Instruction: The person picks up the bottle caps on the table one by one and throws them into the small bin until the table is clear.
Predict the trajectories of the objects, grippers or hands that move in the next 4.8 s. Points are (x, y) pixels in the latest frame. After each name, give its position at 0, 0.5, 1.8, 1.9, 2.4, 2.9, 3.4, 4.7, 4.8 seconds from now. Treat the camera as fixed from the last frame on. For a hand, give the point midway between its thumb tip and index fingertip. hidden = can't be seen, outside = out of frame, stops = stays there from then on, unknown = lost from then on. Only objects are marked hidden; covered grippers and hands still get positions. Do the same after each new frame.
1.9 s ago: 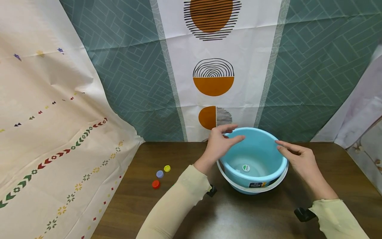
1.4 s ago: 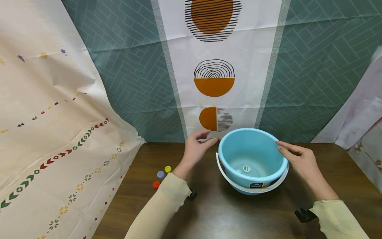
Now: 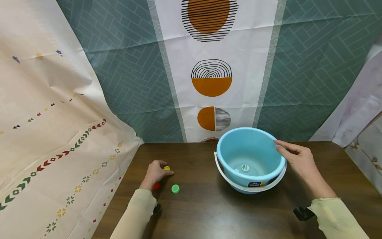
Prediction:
yellow bottle cap: (167, 169) (167, 169) (176, 149) (177, 147) (183, 140) (193, 133) (205, 127) (232, 123) (232, 123)
left hand: (168, 168) (166, 171) (176, 149) (177, 148) (183, 140) (194, 134) (207, 127) (233, 123) (234, 123)

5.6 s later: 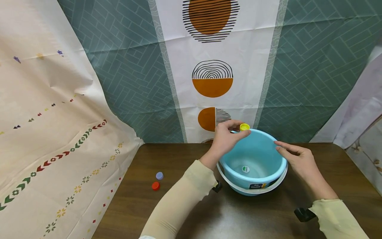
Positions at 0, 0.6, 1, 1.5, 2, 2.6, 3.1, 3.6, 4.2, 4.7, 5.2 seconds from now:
yellow bottle cap: (245, 127) (246, 139) hidden hidden hidden hidden hidden hidden hidden hidden hidden
lavender bottle cap: (159, 176) (159, 176) (159, 176) (159, 176) (159, 176) (159, 176) (159, 176) (160, 174) (160, 175) (163, 167) (172, 155)
left hand: (246, 128) (247, 127) (246, 127) (239, 125) (207, 130) (167, 149) (160, 169) (160, 176) (159, 178) (162, 168) (171, 156)

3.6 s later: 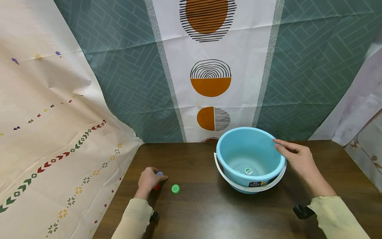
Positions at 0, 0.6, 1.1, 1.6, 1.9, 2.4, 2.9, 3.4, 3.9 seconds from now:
lavender bottle cap: (159, 174) (160, 174) (162, 166) (171, 154) (176, 150) (182, 142) (189, 138) (199, 131) (210, 127)
left hand: (160, 175) (159, 177) (162, 168) (171, 155) (176, 150) (182, 143) (190, 139) (200, 133) (211, 128)

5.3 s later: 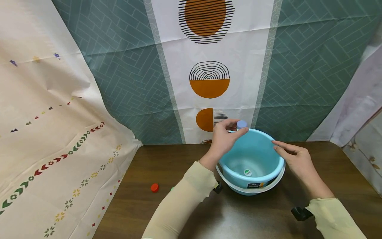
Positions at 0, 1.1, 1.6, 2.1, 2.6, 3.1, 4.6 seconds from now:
lavender bottle cap: (242, 124) (247, 126) (241, 169) stops
left hand: (243, 126) (249, 126) (249, 127) (244, 126) (219, 129) (185, 135) (156, 187)

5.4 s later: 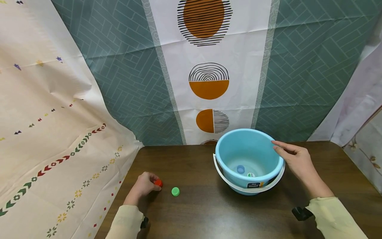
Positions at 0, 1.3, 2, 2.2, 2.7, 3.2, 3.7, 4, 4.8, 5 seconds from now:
red bottle cap: (158, 183) (178, 158) (189, 148) (193, 145) (203, 140) (215, 136) (225, 131) (232, 129) (244, 126) (245, 126)
left hand: (158, 185) (178, 160) (190, 149) (194, 147) (203, 142) (216, 137) (226, 132) (233, 129) (246, 127) (246, 127)

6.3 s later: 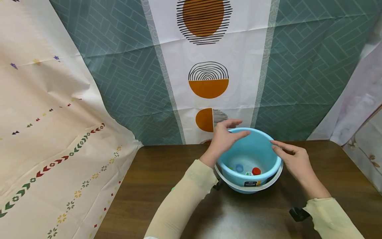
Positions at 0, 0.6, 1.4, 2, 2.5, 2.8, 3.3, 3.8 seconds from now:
green bottle cap: (174, 190) (174, 190) (174, 190) (174, 190) (176, 191) (175, 190) (175, 187) (177, 174)
left hand: (244, 126) (218, 136) (177, 155) (175, 183) (175, 189) (174, 191) (175, 189) (176, 175)

